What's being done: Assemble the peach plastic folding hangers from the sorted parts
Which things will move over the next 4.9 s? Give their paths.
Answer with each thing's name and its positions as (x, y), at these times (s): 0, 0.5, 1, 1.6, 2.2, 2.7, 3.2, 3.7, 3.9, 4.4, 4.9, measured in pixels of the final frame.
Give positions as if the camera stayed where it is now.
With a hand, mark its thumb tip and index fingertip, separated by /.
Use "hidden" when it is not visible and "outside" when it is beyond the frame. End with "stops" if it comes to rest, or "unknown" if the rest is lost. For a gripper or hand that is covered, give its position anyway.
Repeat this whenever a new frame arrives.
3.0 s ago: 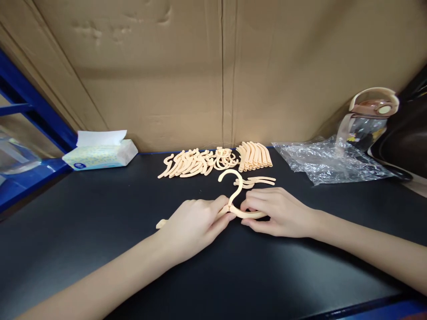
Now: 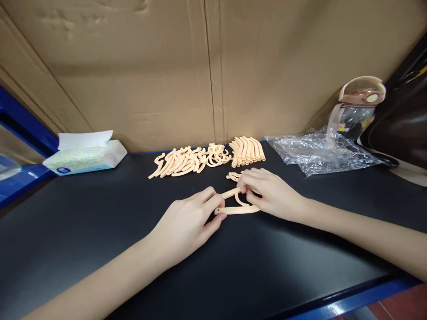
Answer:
peach hanger extension arm: (235, 174) (235, 174) (235, 174) (244, 176) (245, 176) (245, 176) (246, 177) (245, 177) (248, 173) (241, 192) (235, 188)
left hand: (220, 213)/(219, 215) (222, 212)/(222, 214) (225, 214)/(225, 215) (225, 215)/(225, 216) (225, 216)/(225, 217) (225, 216)/(226, 217) (226, 216)/(226, 218) (226, 217)/(224, 218) (226, 218)/(225, 219) (232, 228)/(245, 201) (229, 224)/(239, 185)
right hand: (251, 191)/(246, 195) (253, 168)/(251, 170) (245, 179)/(239, 175) (246, 178)/(244, 179) (247, 177)/(245, 179) (245, 180)/(245, 181) (245, 182)/(244, 181) (245, 183)/(245, 182) (245, 179)/(246, 178) (244, 200)/(240, 199) (243, 197)/(234, 194)

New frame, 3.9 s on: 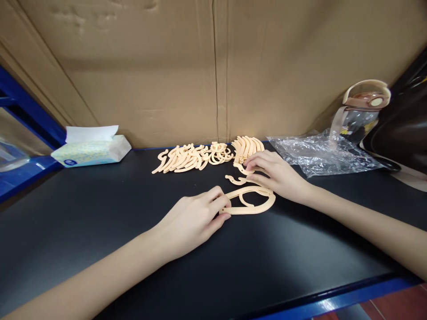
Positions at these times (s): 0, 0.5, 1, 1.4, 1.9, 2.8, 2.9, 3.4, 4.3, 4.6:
peach folding hanger body with hook: (252, 200) (249, 201) (244, 199) (245, 200) (243, 203) (241, 201) (241, 201) (243, 202) (244, 193) (246, 191)
peach hanger extension arm: (250, 171) (244, 187) (238, 183) (237, 182) (227, 194) (205, 193) (201, 182) (213, 205) (217, 209) (217, 210)
left hand: (227, 213)/(226, 214) (233, 221)/(247, 197) (230, 218)/(241, 181) (227, 212)/(236, 176) (227, 205)/(233, 169) (210, 179)/(217, 189) (211, 179)/(213, 193) (227, 205)/(213, 210) (225, 210)/(218, 215) (225, 210)/(218, 214)
right hand: (247, 177)/(248, 175) (246, 196)/(242, 194) (245, 193)/(236, 189) (243, 189)/(246, 186) (238, 210)/(237, 209) (241, 204)/(235, 207) (242, 201)/(235, 204) (240, 208)/(237, 209) stops

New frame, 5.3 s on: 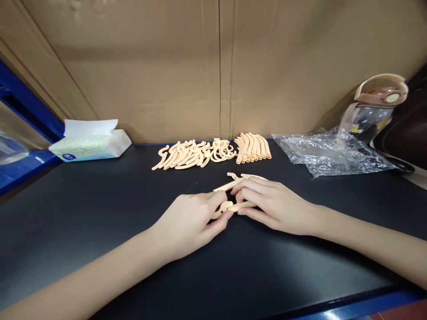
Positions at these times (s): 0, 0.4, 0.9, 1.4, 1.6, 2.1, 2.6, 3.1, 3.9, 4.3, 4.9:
peach folding hanger body with hook: (247, 191) (245, 185) (245, 189) (244, 197) (244, 198) (243, 207) (243, 200) (250, 185) (254, 175) stops
peach hanger extension arm: (219, 212) (219, 212) (217, 207) (204, 200) (205, 198) (207, 201) (206, 199) (204, 197) (203, 197) (213, 204) (216, 204)
left hand: (228, 212)/(221, 215) (227, 212)/(218, 216) (225, 206)/(217, 210) (219, 194)/(215, 192) (223, 197)/(217, 190) (227, 200)/(202, 205) (225, 195)/(201, 203) (220, 189)/(209, 188) (217, 191)/(209, 190) (230, 207)/(208, 211) (231, 210)/(213, 210)
right hand: (241, 210)/(241, 209) (241, 207)/(240, 205) (242, 211)/(240, 207) (242, 224)/(239, 220) (240, 224)/(239, 220) (238, 238)/(238, 230) (238, 227)/(241, 225) (244, 211)/(241, 210) (245, 199)/(241, 197) (244, 197)/(243, 195) (244, 204)/(244, 201)

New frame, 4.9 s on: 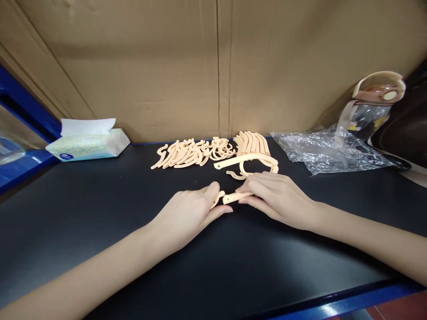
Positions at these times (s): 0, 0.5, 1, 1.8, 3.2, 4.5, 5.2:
peach folding hanger body with hook: (252, 173) (251, 174) (252, 175) (252, 178) (249, 183) (247, 185) (244, 199)
peach hanger extension arm: (215, 201) (216, 205) (218, 207) (222, 208) hidden (216, 219) (201, 242)
left hand: (230, 207)/(212, 207) (230, 210)/(212, 214) (226, 210)/(211, 211) (221, 208)/(209, 210) (224, 214)/(209, 217) (233, 217)/(219, 213) (220, 203)/(238, 195)
right hand: (243, 200)/(243, 198) (241, 203)/(241, 201) (241, 204)/(243, 203) (241, 205)/(244, 204) (242, 211)/(244, 209) (241, 213)/(245, 212) (241, 226)/(244, 224)

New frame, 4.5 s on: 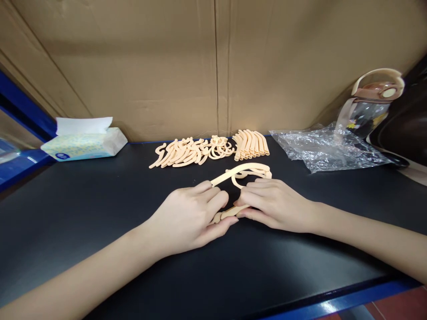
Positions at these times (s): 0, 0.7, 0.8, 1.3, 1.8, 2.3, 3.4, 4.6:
peach folding hanger body with hook: (246, 184) (242, 198) (242, 198) (241, 198) (239, 204) (241, 205) (244, 204) (244, 203)
peach hanger extension arm: (215, 219) (200, 242) (199, 243) (197, 243) (195, 247) (195, 249) (204, 255) (190, 221)
left hand: (232, 217)/(218, 212) (219, 202)/(236, 194) (218, 202)/(237, 195) (213, 197)/(231, 191) (210, 198)/(230, 196) (217, 200)/(233, 190) (216, 207)/(196, 231) (214, 219)/(209, 202)
right hand: (240, 212)/(244, 211) (239, 225)/(243, 223) (239, 226)/(244, 224) (238, 231)/(235, 220) (241, 203)/(238, 198) (241, 199)/(236, 195) (241, 193)/(237, 190) (241, 193)/(237, 190)

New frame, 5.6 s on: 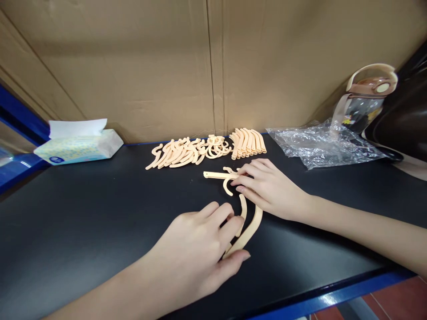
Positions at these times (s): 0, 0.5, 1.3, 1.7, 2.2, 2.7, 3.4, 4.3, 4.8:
peach folding hanger body with hook: (244, 200) (243, 199) (243, 199) (243, 199) (243, 201) (242, 207) (241, 207) (240, 209) (238, 208)
peach hanger extension arm: (240, 224) hidden hidden (224, 220) (225, 219) (226, 218) hidden hidden hidden
left hand: (242, 248)/(239, 231) (236, 241)/(242, 232) (234, 235)/(238, 231) (232, 231)/(241, 227) (233, 232)/(242, 226) (232, 230)/(243, 224) (232, 231)/(240, 225) (227, 228)/(238, 221) (225, 224)/(234, 217)
right hand: (240, 188)/(234, 187) (241, 186)/(234, 186) (240, 189)/(235, 187) (240, 189)/(235, 188) (239, 191)/(234, 190) (239, 203)/(236, 206) (238, 203)/(234, 206) (238, 204)/(237, 206) (239, 203)/(228, 196)

